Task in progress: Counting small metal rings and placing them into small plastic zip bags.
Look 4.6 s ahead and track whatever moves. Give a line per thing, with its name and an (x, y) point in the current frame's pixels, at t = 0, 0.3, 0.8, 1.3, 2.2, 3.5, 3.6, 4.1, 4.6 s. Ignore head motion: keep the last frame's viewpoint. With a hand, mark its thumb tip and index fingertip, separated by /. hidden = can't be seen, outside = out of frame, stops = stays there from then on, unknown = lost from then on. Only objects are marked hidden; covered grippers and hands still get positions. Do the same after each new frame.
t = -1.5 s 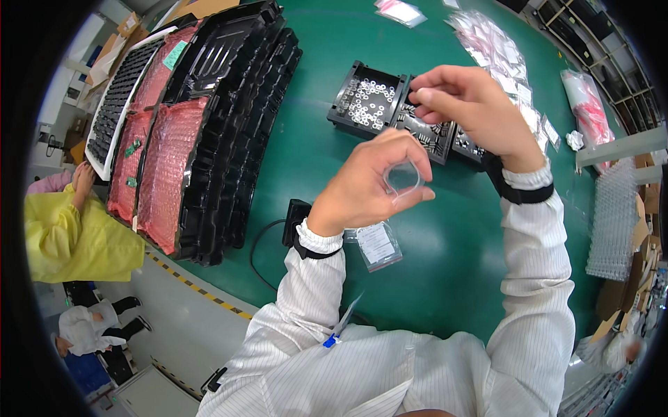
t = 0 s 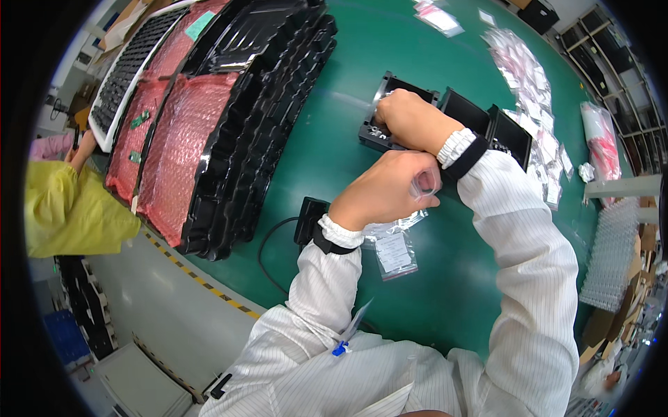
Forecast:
small clear zip bag: (423, 183) (403, 174) (400, 166) (406, 167) (417, 168) stops
left hand: (437, 206)/(435, 187) (418, 196)/(412, 178) (412, 186)/(408, 166) (421, 186)/(419, 164) (439, 185)/(427, 168) stops
right hand: (397, 129)/(392, 123) (371, 128)/(366, 120) (349, 108)/(345, 102) (364, 112)/(361, 105) (438, 84)/(426, 76) (438, 96)/(421, 84) (435, 95)/(420, 85) (431, 96)/(419, 89) (430, 98)/(416, 89)

